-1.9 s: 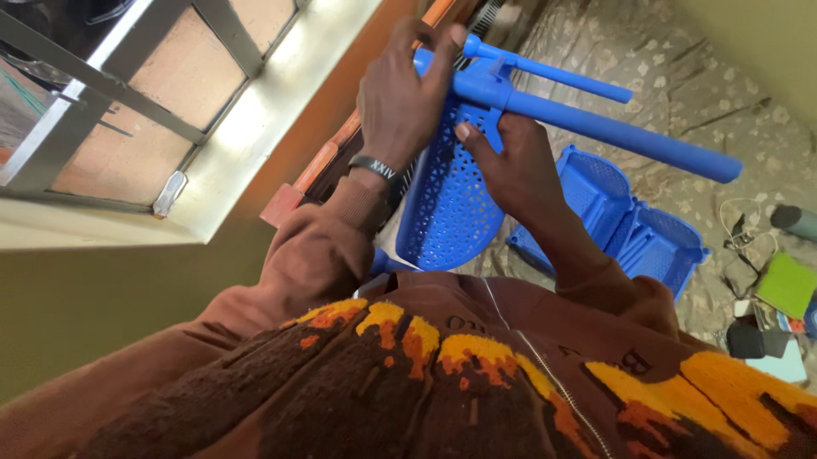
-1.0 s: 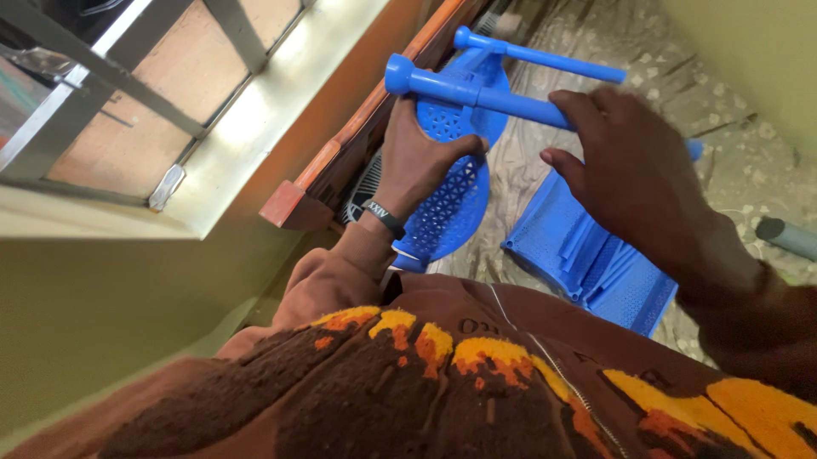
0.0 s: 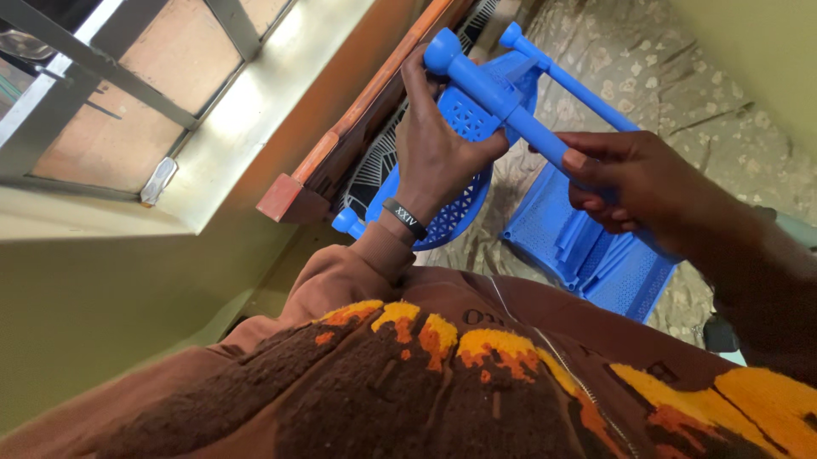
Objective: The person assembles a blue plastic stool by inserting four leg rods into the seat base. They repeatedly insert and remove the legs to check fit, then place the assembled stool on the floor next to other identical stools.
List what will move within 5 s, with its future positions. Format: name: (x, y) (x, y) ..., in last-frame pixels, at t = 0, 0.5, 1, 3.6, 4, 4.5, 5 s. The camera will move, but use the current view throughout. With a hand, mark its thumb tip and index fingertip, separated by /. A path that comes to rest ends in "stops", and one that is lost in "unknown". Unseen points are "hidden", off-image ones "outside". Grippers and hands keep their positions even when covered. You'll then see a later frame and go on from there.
blue perforated plastic seat base: (453, 159) (457, 169) (475, 178) (466, 175) (454, 176) (457, 179) (453, 185)
blue plastic leg rod: (590, 182) (599, 140) (596, 147) (551, 39) (568, 83) (584, 108) (584, 110)
left hand: (511, 125)/(436, 51) (495, 111)/(423, 77) (499, 126)/(426, 85) (429, 84)/(366, 80) (459, 90)/(379, 59) (469, 106)/(386, 66) (471, 104)/(382, 63)
right hand: (570, 161)/(542, 148) (554, 146)/(566, 105) (547, 130)/(552, 143) (617, 54)/outside (594, 123)/(583, 77) (597, 115)/(599, 121) (495, 115)/(496, 88)

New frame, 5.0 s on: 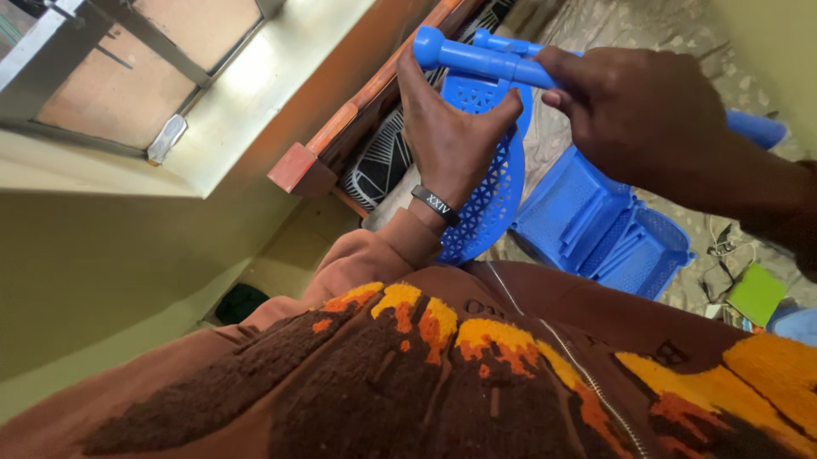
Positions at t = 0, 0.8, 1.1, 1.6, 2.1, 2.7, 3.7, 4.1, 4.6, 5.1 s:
blue perforated plastic seat base: (485, 172) (494, 163) (494, 171) (497, 173) (494, 178) (520, 169) (528, 167) (537, 163) (549, 141) (550, 141)
blue plastic leg rod: (645, 99) (630, 100) (644, 111) (656, 93) (637, 102) (659, 30) (686, 38) (708, 52) (600, 16) (566, 17)
left hand: (514, 85)/(419, 32) (520, 91)/(430, 40) (520, 97)/(439, 49) (520, 93)/(439, 49) (518, 97)/(435, 49) (530, 61)/(453, 32) (484, 11)/(479, 36) (521, 62)/(459, 40) (561, 186)/(469, 90) (543, 172)/(469, 86)
right hand: (543, 99)/(546, 68) (549, 85)/(557, 92) (545, 89)/(562, 114) (559, 101)/(565, 79) (543, 98)/(557, 115) (534, 119)/(543, 101) (550, 107)/(555, 103) (562, 101)/(570, 102) (516, 102)/(556, 41) (550, 147)/(556, 91)

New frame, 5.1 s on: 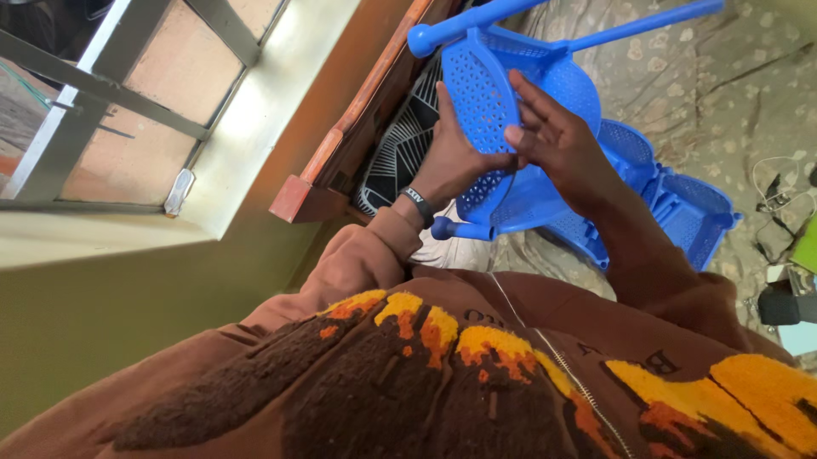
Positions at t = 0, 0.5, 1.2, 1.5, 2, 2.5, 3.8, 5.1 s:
blue perforated plastic seat base: (517, 128) (507, 130) (503, 168) (486, 165) (496, 161) (540, 160) (540, 160) (508, 190)
blue plastic leg rod: (508, 6) (429, 38) hidden hidden hidden hidden (588, 69) hidden
blue plastic leg rod: hidden hidden (609, 210) (609, 210) (609, 210) (609, 210) (555, 141) (576, 68)
left hand: (514, 159)/(436, 87) (498, 125)/(453, 78) (477, 150)/(477, 149) (458, 135)/(457, 146) (469, 131)/(467, 144) (520, 105)/(511, 123) (515, 129)/(508, 137) (499, 155)/(468, 136)
right hand: (510, 135)/(514, 79) (479, 229)/(474, 203) (493, 180)/(490, 167) (519, 176)/(521, 156) (587, 244)/(586, 242) (606, 236)/(611, 234) (569, 173)/(558, 169) (530, 153)/(514, 144)

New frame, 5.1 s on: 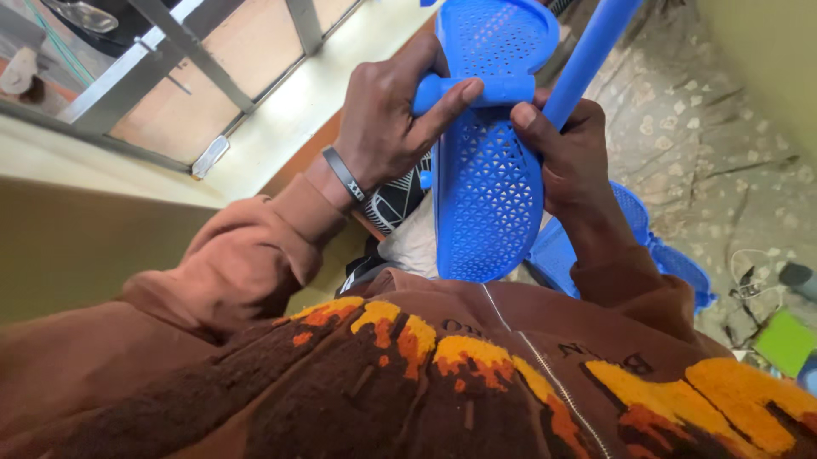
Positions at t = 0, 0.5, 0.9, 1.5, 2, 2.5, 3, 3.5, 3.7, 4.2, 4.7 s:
blue plastic leg rod: hidden outside outside outside outside outside outside outside outside (598, 1) (663, 11)
blue plastic leg rod: (590, 54) (578, 46) (578, 39) (577, 31) (581, 29) (571, 31) (585, 33) (584, 33) (597, 31) (616, 30) (544, 44)
left hand: (478, 88)/(451, 71) (441, 124)/(418, 48) (435, 113)/(423, 58) (427, 128)/(407, 56) (436, 108)/(399, 81) (424, 135)/(415, 75) (440, 126)/(432, 64) (450, 102)/(437, 66) (464, 114)/(432, 33) (457, 107)/(438, 54) (528, 177)/(430, 59)
right hand: (519, 112)/(504, 104) (512, 106)/(508, 102) (506, 98)/(498, 100) (500, 102)/(498, 104) (505, 101)/(488, 97) (498, 106)/(496, 111) (510, 103)/(493, 102) (512, 110)/(496, 114) (517, 103)/(509, 108) (530, 103)/(520, 102) (540, 88)/(503, 90)

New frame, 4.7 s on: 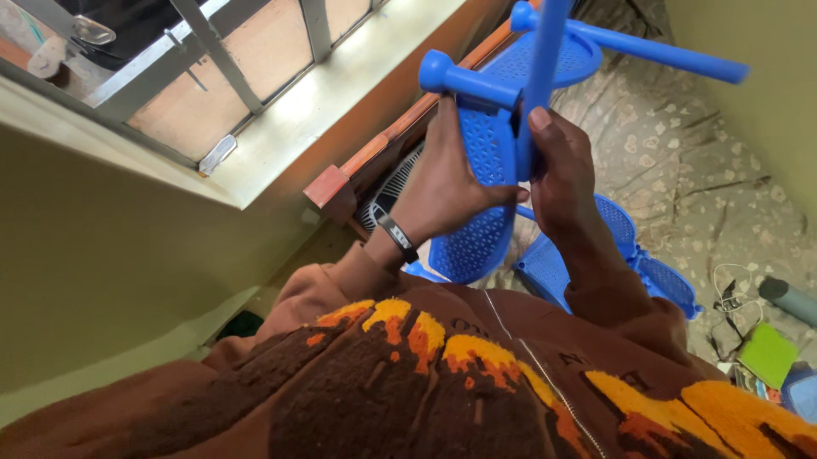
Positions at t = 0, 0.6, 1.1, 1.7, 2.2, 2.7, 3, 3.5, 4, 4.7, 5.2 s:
blue perforated plastic seat base: (492, 153) (466, 156) (447, 165) (444, 160) (433, 155) (435, 156) (425, 162) (424, 160) (443, 162) stops
blue plastic leg rod: (657, 52) (642, 123) (610, 104) (606, 106) (554, 126) (571, 132) (558, 138) (554, 149) (596, 140) (584, 142) (589, 147)
blue plastic leg rod: (543, 70) (496, 80) (549, 91) (552, 144) (557, 148) (549, 158) (525, 165) (515, 170) (516, 184) (512, 166) (523, 168)
left hand: (527, 194)/(440, 77) (505, 164)/(422, 49) (476, 140)/(365, 38) (471, 132)/(372, 29) (473, 137)/(397, 25) (468, 134)/(406, 35) (453, 122)/(423, 39) (453, 123)/(431, 50) (457, 113)/(433, 45) (454, 114)/(436, 45) (455, 117)/(445, 54)
right hand: (544, 112)/(507, 111) (502, 139)/(489, 133) (562, 150)/(564, 104) (573, 187)/(575, 143) (577, 188)/(579, 145) (573, 187)/(566, 159) (532, 221)/(547, 166) (529, 210)/(530, 184) (546, 198)/(521, 184) (534, 211)/(525, 195) (539, 209)/(542, 176)

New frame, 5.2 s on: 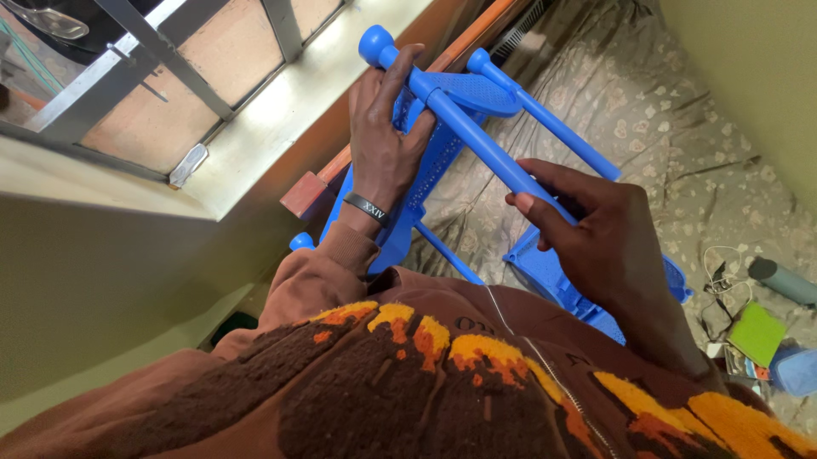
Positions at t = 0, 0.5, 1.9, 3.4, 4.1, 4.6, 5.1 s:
blue perforated plastic seat base: (419, 159) (412, 158) (412, 165) (439, 161) (447, 152) stops
blue plastic leg rod: (568, 136) (545, 129) (515, 109) (527, 92) (543, 84) (550, 79) (562, 93)
blue plastic leg rod: (502, 162) (515, 150) (532, 162) (560, 157) (575, 158) (581, 151) (575, 165)
left hand: (430, 112)/(416, 47) (433, 111)/(418, 46) (459, 125)/(447, 65) (479, 166)/(458, 48) (488, 158)/(461, 52) (493, 150)/(460, 51) (489, 149)/(463, 55)
right hand: (520, 204)/(522, 169) (536, 196)/(548, 154) (500, 148)/(507, 161) (508, 132)/(513, 115) (503, 128)/(519, 107) (503, 130)/(523, 102) (505, 132)/(515, 120)

